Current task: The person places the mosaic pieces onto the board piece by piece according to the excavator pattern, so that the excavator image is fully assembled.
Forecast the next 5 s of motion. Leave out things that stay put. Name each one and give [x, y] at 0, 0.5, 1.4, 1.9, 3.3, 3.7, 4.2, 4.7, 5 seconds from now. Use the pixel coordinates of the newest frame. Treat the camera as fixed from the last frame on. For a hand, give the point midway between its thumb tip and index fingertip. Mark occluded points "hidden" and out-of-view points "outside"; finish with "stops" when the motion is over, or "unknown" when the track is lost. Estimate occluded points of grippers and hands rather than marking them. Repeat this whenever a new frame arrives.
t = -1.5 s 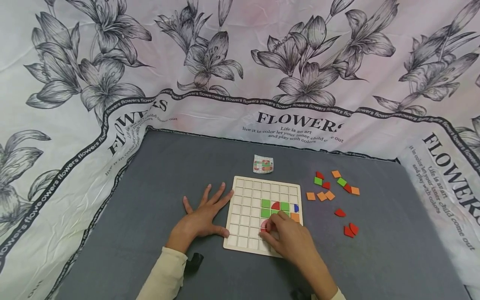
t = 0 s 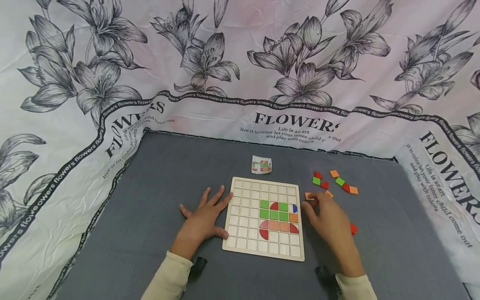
orange square tile: [308, 196] [309, 196] [296, 205] [281, 224] [273, 235] stops
right hand: [309, 200] [312, 196] [299, 205] [284, 225] [276, 238] [277, 238] [287, 227] [304, 212] [312, 206]

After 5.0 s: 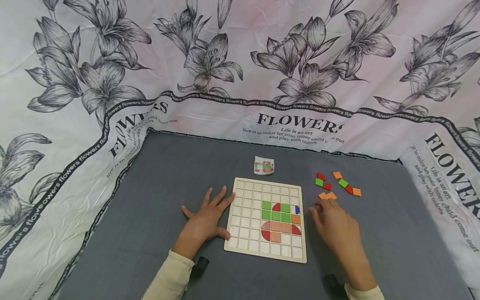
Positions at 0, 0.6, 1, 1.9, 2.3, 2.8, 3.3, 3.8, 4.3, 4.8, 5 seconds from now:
orange square tile: [323, 196] [323, 196] [322, 196] [314, 203] [305, 212] [290, 233] [286, 238] stops
right hand: [315, 208] [325, 203] [325, 201] [317, 204] [308, 212] [293, 234] [290, 240] stops

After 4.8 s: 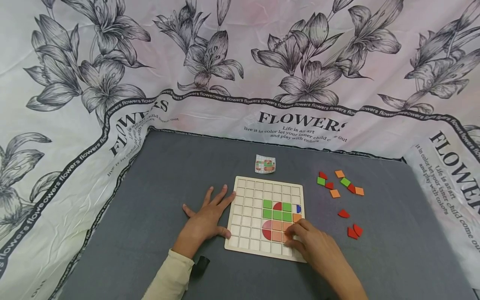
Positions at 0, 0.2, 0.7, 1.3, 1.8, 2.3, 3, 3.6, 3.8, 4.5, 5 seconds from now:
red quarter-circle tile: [343, 213] [343, 213] [343, 213] [344, 214] [343, 214] [339, 212] [333, 214] [308, 231] [301, 237] [298, 239] [297, 239]
right hand: [290, 239] [290, 237] [308, 220] [340, 213] [343, 215] [339, 215] [336, 216] [311, 233] [304, 241] [300, 243] [298, 244]

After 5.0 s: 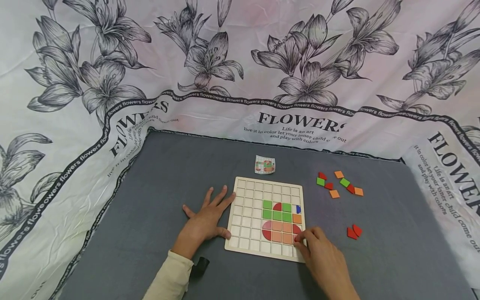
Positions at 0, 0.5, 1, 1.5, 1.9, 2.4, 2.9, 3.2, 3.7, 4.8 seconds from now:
red quarter-circle tile: [351, 233] [351, 233] [351, 233] [351, 232] [350, 231] [330, 219] [303, 199] [288, 194] [274, 194] [268, 195]
right hand: [298, 244] [298, 243] [313, 232] [350, 231] [349, 232] [333, 222] [306, 203] [291, 197] [277, 197] [270, 198]

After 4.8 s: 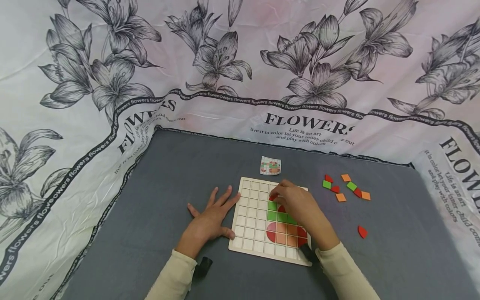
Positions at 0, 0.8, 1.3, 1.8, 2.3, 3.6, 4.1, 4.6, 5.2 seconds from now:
orange square tile: [341, 197] [341, 197] [341, 197] [341, 197] [342, 196] [321, 195] [299, 193] [284, 198] [281, 198]
right hand: [275, 200] [275, 199] [280, 196] [308, 192] [337, 194] [324, 195] [303, 194] [287, 198] [285, 199]

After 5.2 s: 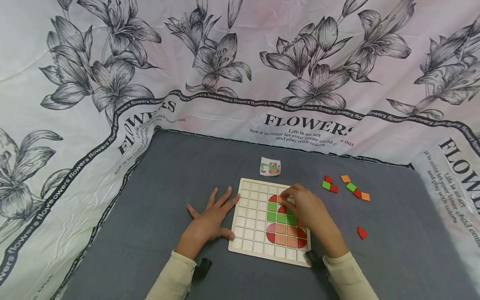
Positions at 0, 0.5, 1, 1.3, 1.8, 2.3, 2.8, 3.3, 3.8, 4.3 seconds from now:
red quarter-circle tile: [334, 188] [334, 188] [334, 188] [334, 188] [334, 188] [334, 188] [334, 189] [338, 194] [333, 197] [305, 193]
right hand: [284, 200] [285, 201] [303, 193] [323, 187] [336, 187] [335, 190] [334, 192] [339, 198] [334, 199] [307, 193]

